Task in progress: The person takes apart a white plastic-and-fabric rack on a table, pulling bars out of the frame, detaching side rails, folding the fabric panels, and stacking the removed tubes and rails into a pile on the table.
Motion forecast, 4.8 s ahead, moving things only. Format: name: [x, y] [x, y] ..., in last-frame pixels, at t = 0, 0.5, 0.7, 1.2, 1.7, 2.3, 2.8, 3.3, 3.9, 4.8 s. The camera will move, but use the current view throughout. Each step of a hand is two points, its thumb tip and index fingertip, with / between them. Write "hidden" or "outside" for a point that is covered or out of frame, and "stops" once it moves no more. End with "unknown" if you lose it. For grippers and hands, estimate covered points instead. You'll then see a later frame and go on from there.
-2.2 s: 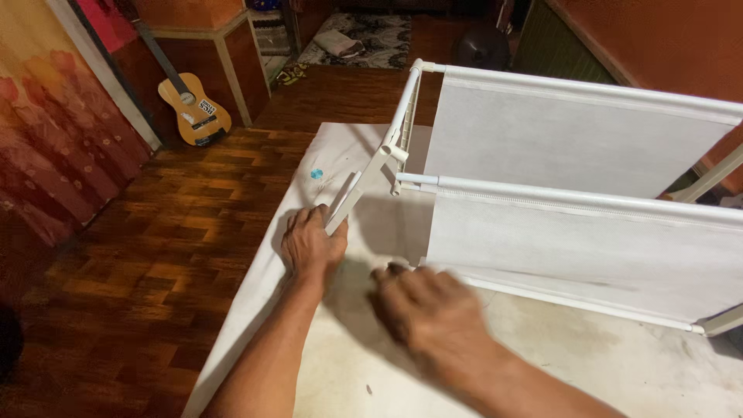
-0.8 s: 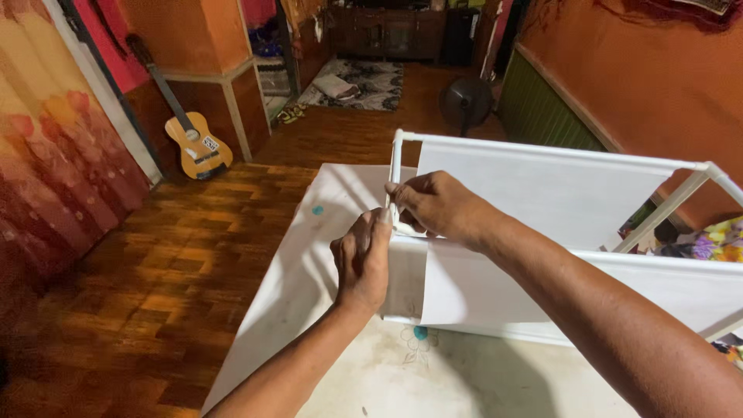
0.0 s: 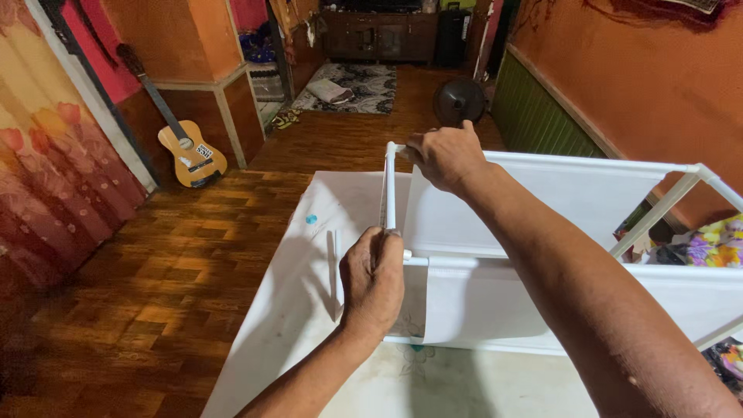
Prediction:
U-shaped side rail with two tubes: [377, 250] [356, 255] [323, 267] [300, 286] [329, 251] [355, 248] stops
white sleeved fabric panel: [534, 304] [534, 304] [534, 304] [534, 304] [534, 304] [534, 304] [534, 304] [579, 296] [563, 277] [519, 253]
framed white fabric shelf: [534, 209] [541, 205] [541, 203] [538, 201] [554, 201] [546, 203] [549, 200] [549, 200] [542, 183] [515, 163]
cream plastic side rail: [720, 336] [720, 336] [720, 336] [720, 336] hidden hidden hidden hidden outside [731, 323]
long white tube: [522, 347] [522, 347] [522, 347] [522, 347] [522, 347] [522, 347] [522, 347] [553, 338] [544, 313] [497, 307]
left hand: [394, 235]/[397, 257] [384, 250]/[384, 269] [370, 263]/[370, 266] [360, 300]/[354, 298] [351, 305]/[363, 286] [377, 319]/[378, 294] [377, 319]/[374, 298] [372, 315]/[368, 298] [373, 310]/[359, 283] [369, 314]/[360, 293]
right hand: [407, 153]/[418, 153] [420, 143]/[432, 147] [419, 142]/[430, 145] [419, 144]/[432, 148] [445, 139]/[456, 141] [454, 152]/[461, 138] [566, 267]/[572, 226] [612, 264]/[656, 266] [555, 235]/[594, 235] [573, 219]/[616, 216]

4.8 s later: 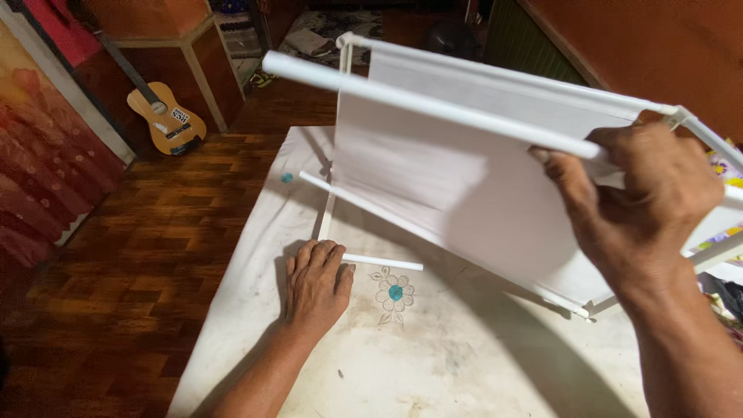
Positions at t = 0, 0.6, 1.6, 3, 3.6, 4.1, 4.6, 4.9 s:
white sleeved fabric panel: [476, 186] [452, 236] [498, 250] [407, 314] [395, 318] [442, 317] stops
framed white fabric shelf: [493, 99] [468, 130] [483, 139] [485, 132] [485, 132] [485, 132] [485, 132] [484, 142]
cream plastic side rail: [708, 255] [669, 282] [632, 296] [624, 278] [623, 284] [603, 289] [588, 289] [581, 296]
long white tube: [441, 244] [418, 271] [423, 281] hidden hidden hidden hidden hidden
left hand: [348, 270]/[339, 249] [350, 268]/[346, 251] [628, 259]/[633, 230] [553, 349]/[534, 302] [536, 334]/[533, 310] [567, 212]/[562, 192] [582, 116]/[640, 93] [532, 132]/[546, 102]
right hand: [553, 158]/[598, 153] [457, 196]/[485, 182] [730, 212]/[684, 223] [584, 262]/[568, 268] [575, 270]/[558, 285] [565, 275]/[550, 286] [560, 279]/[544, 293] [555, 283]/[540, 293]

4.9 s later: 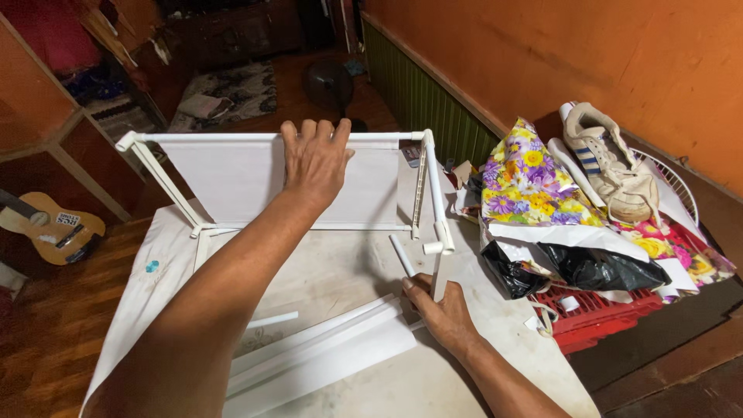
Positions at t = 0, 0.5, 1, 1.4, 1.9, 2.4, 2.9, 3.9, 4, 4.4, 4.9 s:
white sleeved fabric panel: [313, 354] [313, 354] [313, 354] [313, 354] [313, 354] [313, 354] [313, 354] [273, 363] [274, 367] [279, 362] [274, 332]
framed white fabric shelf: [284, 182] [274, 187] [239, 197] [219, 194] [230, 243] [257, 242] [256, 269] [252, 280] [252, 280] [254, 281] [258, 256]
cream plastic side rail: [438, 284] [451, 283] [450, 281] [457, 262] [463, 265] [445, 274] [442, 276] [450, 274] [449, 276] [450, 271] [424, 251]
short white tube: [404, 258] [406, 264] [410, 272] [409, 266] [407, 254] hidden hidden [397, 257] [398, 259] [397, 259] [388, 246]
left hand: [347, 153]/[345, 125] [332, 142]/[325, 130] [301, 140]/[293, 128] [280, 127]/[271, 108] [289, 142]/[282, 138] [319, 165]/[312, 154] [345, 253]/[340, 234] [314, 350]/[303, 319] [310, 347]/[303, 321] [306, 336]/[301, 315] [301, 301]/[296, 285]
right hand: [406, 283]/[404, 294] [486, 271]/[444, 251] [444, 263]/[435, 269] [436, 263]/[428, 277] [444, 265]/[431, 271] [420, 280]/[415, 279] [412, 280]/[412, 276] [419, 272]/[412, 288] [417, 272]/[412, 291] [419, 267]/[410, 288] [398, 245]/[393, 272]

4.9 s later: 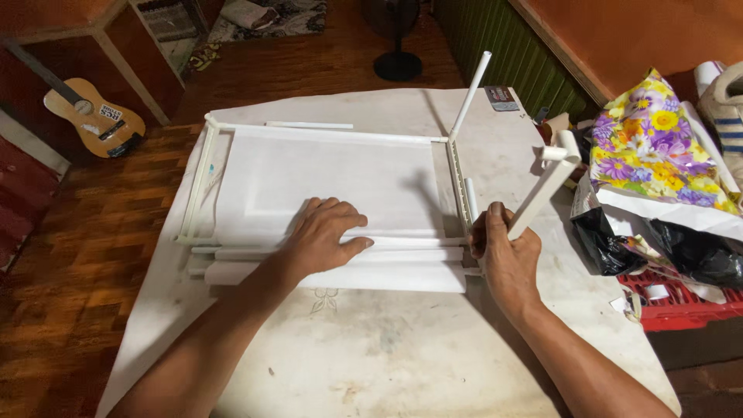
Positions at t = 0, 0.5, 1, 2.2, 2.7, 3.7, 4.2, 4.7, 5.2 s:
framed white fabric shelf: [331, 188] [322, 173] stops
cream plastic side rail: [522, 216] [503, 204] [546, 203] [631, 184] [586, 200] [526, 203] [462, 227] [471, 223] [506, 237]
short white tube: [472, 203] [462, 185] [482, 192] [540, 191] [441, 209] [406, 274] [369, 243] [376, 250] [374, 252]
left hand: [366, 244]/[362, 226] [384, 250]/[372, 230] [406, 291]/[396, 257] [390, 277]/[391, 258] [407, 279]/[396, 239] [405, 287]/[399, 265] [384, 247]/[372, 233] [387, 262]/[379, 247] [387, 263]/[380, 249]
right hand: [494, 204]/[477, 232] [469, 195]/[459, 216] [506, 199]/[488, 224] [602, 159]/[569, 183] [574, 189]/[520, 217] [535, 184]/[473, 220] [468, 216]/[434, 251] [464, 214]/[454, 230] [496, 222]/[516, 201]

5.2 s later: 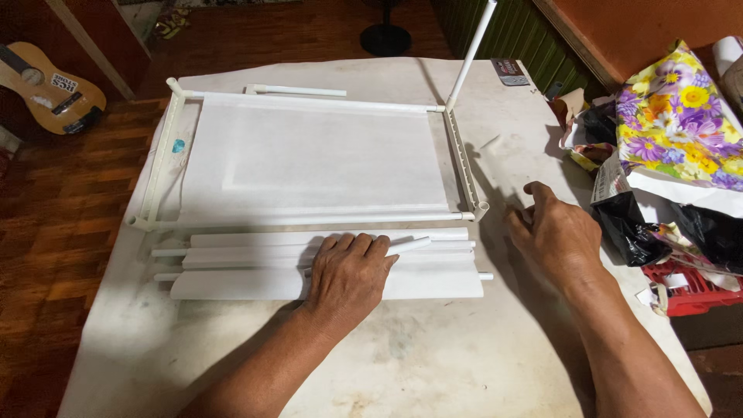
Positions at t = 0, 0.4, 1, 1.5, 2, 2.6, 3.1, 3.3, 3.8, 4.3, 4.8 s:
white sleeved fabric panel: [327, 266] [327, 266] [327, 266] [327, 266] [327, 266] [327, 266] [320, 261] [303, 258] [301, 255] [295, 256] [294, 260]
cream plastic side rail: [522, 232] [511, 229] [493, 205] stops
short white tube: [377, 252] [378, 251] [391, 260] [427, 195] [516, 185] [522, 196] stops
long white tube: [325, 276] [325, 276] [325, 276] [325, 276] [325, 276] [325, 276] [318, 276] [312, 268] [314, 265] [365, 245] [455, 214]
left hand: [390, 263]/[383, 247] [392, 262]/[382, 245] [399, 270]/[396, 254] [385, 240]/[378, 214] [416, 310]/[403, 261] [407, 286]/[406, 259] [403, 278]/[399, 255] [385, 267]/[381, 251] [401, 280]/[385, 232] [374, 254]/[374, 229] [369, 245]/[369, 222]
right hand: [509, 215]/[531, 192] [503, 226]/[517, 210] [418, 280]/[416, 252] [470, 245]/[474, 242] [531, 212]/[552, 219] [445, 270]/[451, 235] [456, 279]/[462, 236] [466, 265]/[461, 229] [464, 265]/[457, 238] [502, 227]/[503, 196] [544, 201]/[554, 166]

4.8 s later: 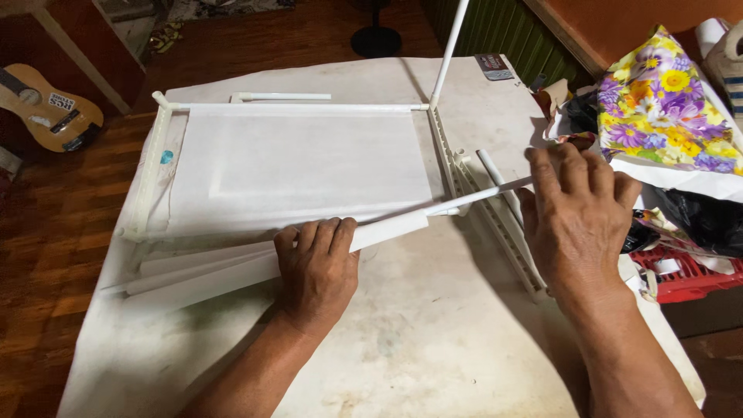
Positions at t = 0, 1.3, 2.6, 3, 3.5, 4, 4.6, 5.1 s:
white sleeved fabric panel: [276, 262] [269, 261] [254, 265] [252, 267] [276, 266] stops
long white tube: [435, 210] [566, 181] [555, 203] [554, 206] [555, 212] stops
left hand: [355, 245]/[353, 222] [349, 239]/[344, 220] [344, 248]/[335, 222] [345, 248]/[336, 223] [365, 254]/[360, 232] [397, 281]/[385, 259] [388, 283]/[382, 249] [387, 267]/[372, 231]
right hand: [525, 193]/[532, 157] [600, 177]/[598, 171] [561, 209]/[566, 213] [533, 200]/[554, 196] [441, 250]/[438, 214] [452, 279]/[430, 252] [442, 253]/[436, 228] [440, 251]/[432, 229]

